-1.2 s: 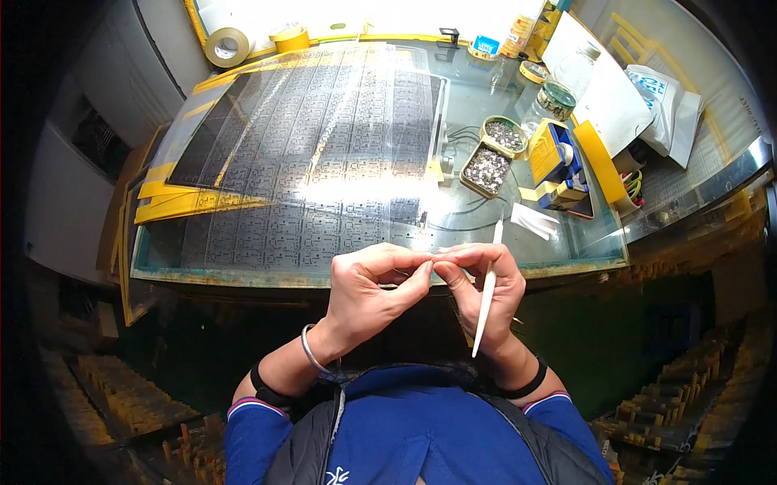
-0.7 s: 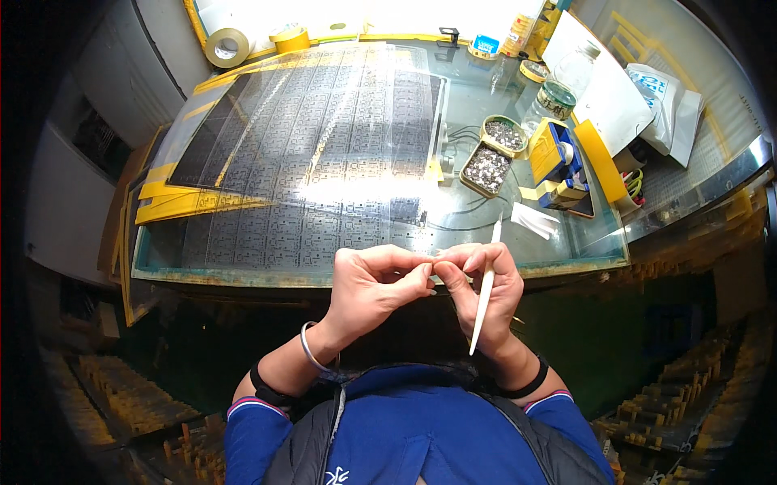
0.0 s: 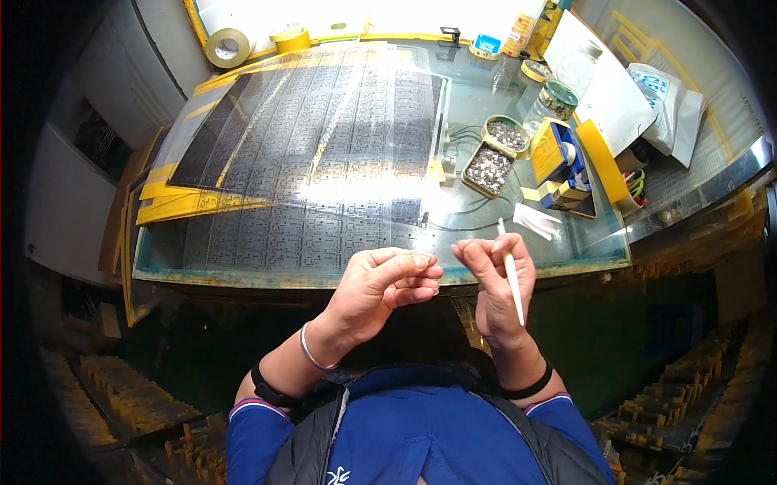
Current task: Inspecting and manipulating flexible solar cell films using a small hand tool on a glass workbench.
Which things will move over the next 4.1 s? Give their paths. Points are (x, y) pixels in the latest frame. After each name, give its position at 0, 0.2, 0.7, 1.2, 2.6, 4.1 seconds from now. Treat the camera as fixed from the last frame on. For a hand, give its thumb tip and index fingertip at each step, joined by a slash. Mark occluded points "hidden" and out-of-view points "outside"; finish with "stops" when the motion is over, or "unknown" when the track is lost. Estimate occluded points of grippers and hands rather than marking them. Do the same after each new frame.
white craft knife: (511, 272) (554, 284) (607, 311) (615, 320) (516, 270) (402, 307)
left hand: (418, 258)/(431, 261) (416, 257)/(429, 256) (255, 322)/(251, 322) (178, 318)/(178, 316) (181, 320)/(181, 315) (271, 270)/(304, 299)
right hand: (467, 252)/(489, 249) (521, 246)/(541, 248) (609, 285)/(614, 293) (623, 287)/(625, 284) (489, 234)/(492, 232) (367, 309)/(370, 296)

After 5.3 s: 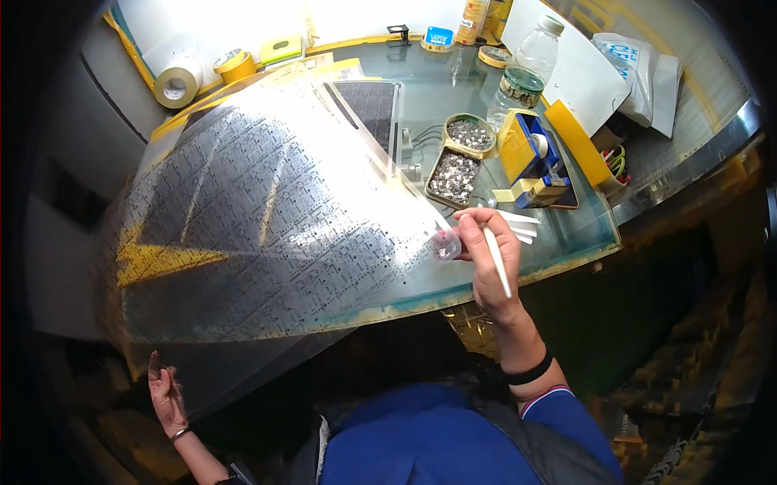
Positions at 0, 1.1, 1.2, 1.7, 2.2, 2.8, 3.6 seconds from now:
white craft knife: (495, 252) (484, 263) (483, 264) (478, 279) (480, 282) (465, 267) (466, 319)
transparent film sheet with printed circuit pattern: (270, 230) (274, 249) (273, 252) (250, 241) (249, 247) (296, 230) (277, 243)
left hand: (162, 369)/(152, 349) (158, 370)/(149, 351) (157, 369)/(148, 351) (161, 378)/(153, 365) (166, 381)/(157, 368) (180, 302)/(171, 290) (394, 317)/(397, 297)
right hand: (459, 222)/(455, 215) (438, 243)/(443, 234) (434, 249)/(440, 238) (435, 292)/(439, 283) (439, 303)/(446, 295) (418, 259)/(420, 253) (440, 307)/(437, 301)

